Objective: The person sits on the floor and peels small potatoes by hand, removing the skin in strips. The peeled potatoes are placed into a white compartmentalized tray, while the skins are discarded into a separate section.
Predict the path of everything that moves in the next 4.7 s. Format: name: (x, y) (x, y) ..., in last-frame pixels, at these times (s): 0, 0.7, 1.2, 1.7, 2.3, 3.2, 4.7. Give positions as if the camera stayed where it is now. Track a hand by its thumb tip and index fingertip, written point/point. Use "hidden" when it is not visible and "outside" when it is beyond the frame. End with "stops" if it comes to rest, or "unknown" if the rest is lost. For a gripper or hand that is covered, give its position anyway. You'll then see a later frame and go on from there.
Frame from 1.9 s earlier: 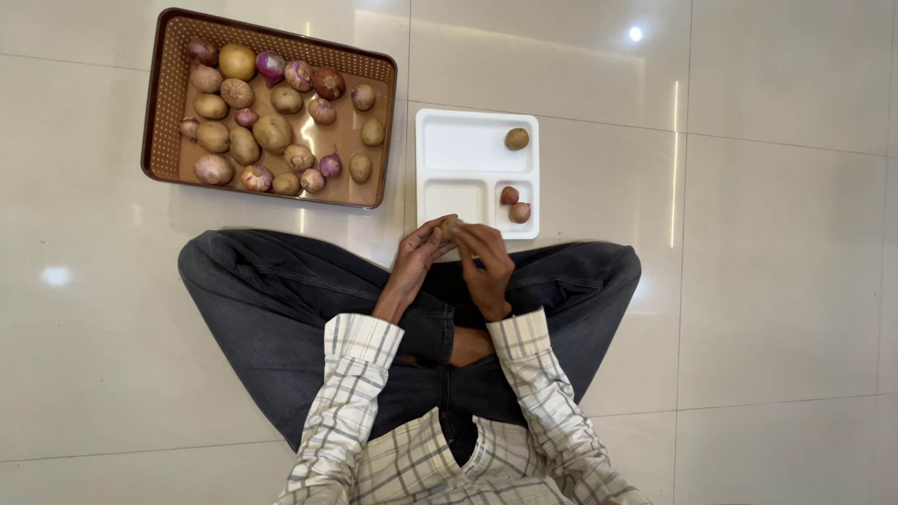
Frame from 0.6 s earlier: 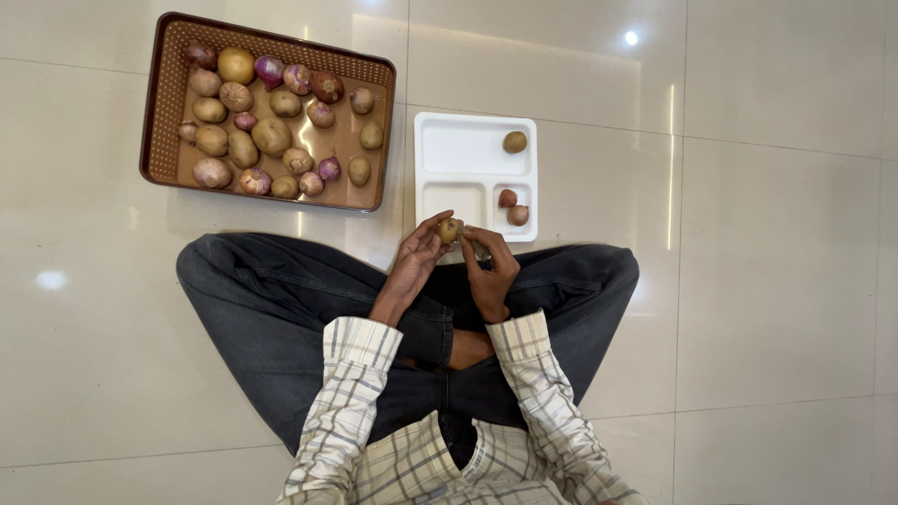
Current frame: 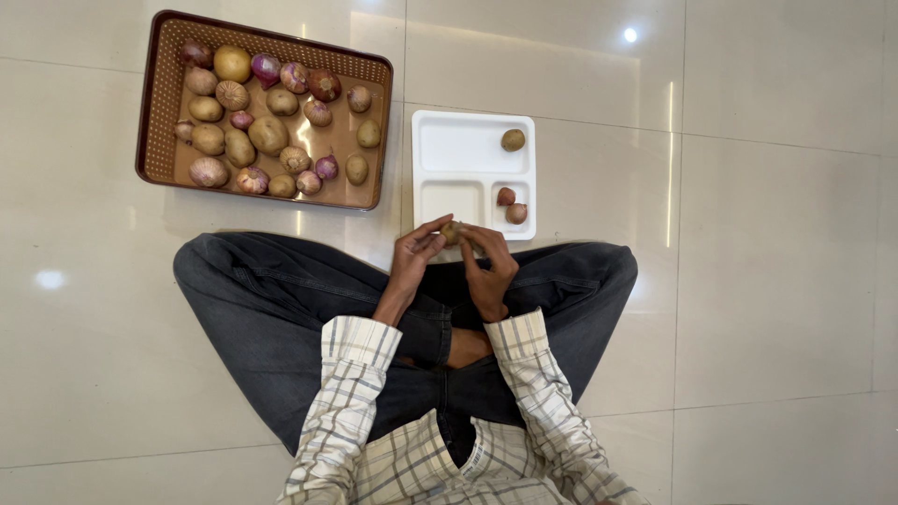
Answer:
left hand: (446, 237)/(450, 217) (446, 236)/(451, 218) (441, 233)/(446, 214) (446, 236)/(457, 222) (446, 237)/(453, 221) (449, 238)/(457, 223) (429, 222)/(436, 207)
right hand: (459, 239)/(463, 230) (460, 240)/(463, 233) (456, 245)/(458, 238) (467, 235)/(472, 226) (459, 241)/(463, 233) (461, 237)/(468, 228) (453, 246)/(450, 243)

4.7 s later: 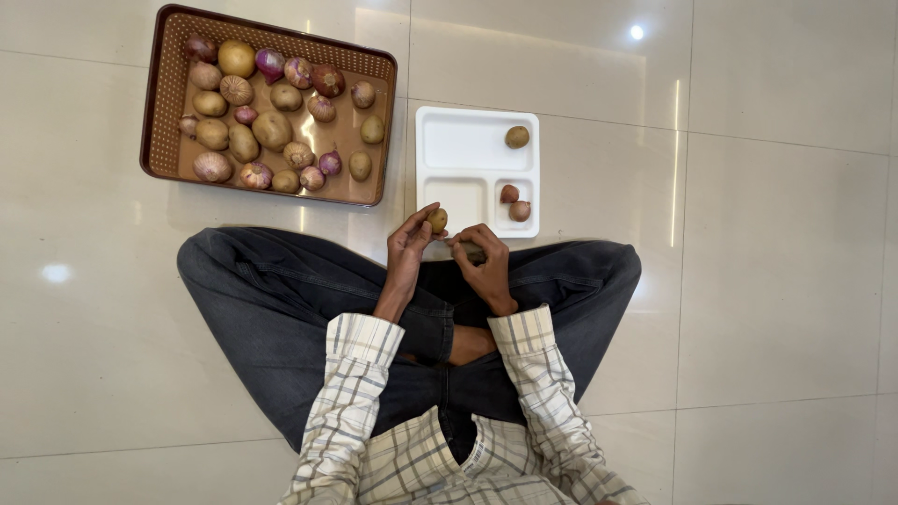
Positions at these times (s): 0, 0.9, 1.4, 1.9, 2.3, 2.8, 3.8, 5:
small grey scraper: (462, 245) (462, 247) (476, 233) (466, 232) (460, 236) (460, 242) (448, 246) (460, 245)
left hand: (432, 221)/(438, 206) (430, 225)/(439, 210) (447, 234)/(454, 216) (447, 236)/(452, 218) (443, 232)/(447, 217) (443, 235)/(441, 214) (433, 229)/(435, 213) (435, 231)/(445, 211)
right hand: (455, 244)/(452, 242) (474, 250)/(462, 237) (467, 238)/(473, 217) (462, 238)/(465, 221) (458, 244)/(456, 227) (456, 244)/(456, 227) (445, 252)/(444, 237) (452, 246)/(453, 234)

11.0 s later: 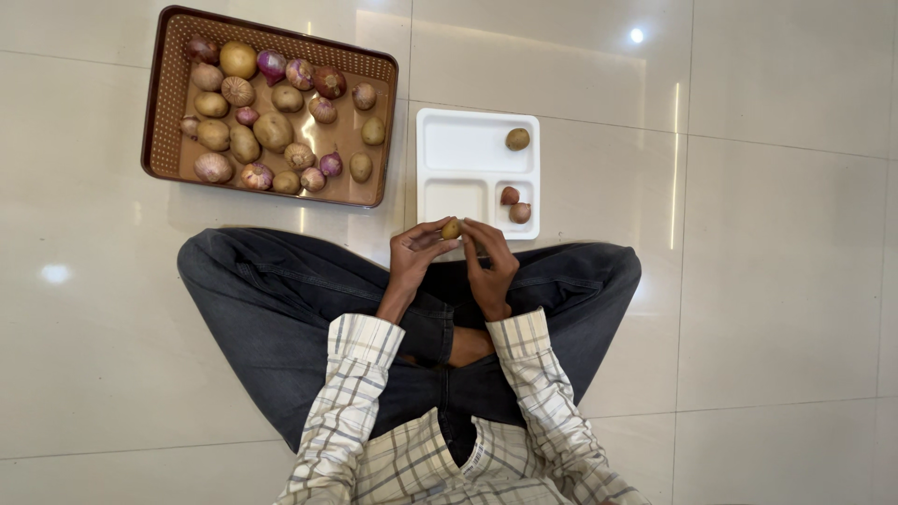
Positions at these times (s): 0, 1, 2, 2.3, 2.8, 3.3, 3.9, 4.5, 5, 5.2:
left hand: (453, 244)/(450, 220) (447, 240)/(444, 226) (448, 236)/(444, 218) (440, 226)/(442, 208) (442, 228)/(437, 225) (441, 230)/(433, 230) (449, 235)/(440, 228) (444, 231)/(444, 218) (444, 232)/(451, 213) (442, 231)/(447, 211)

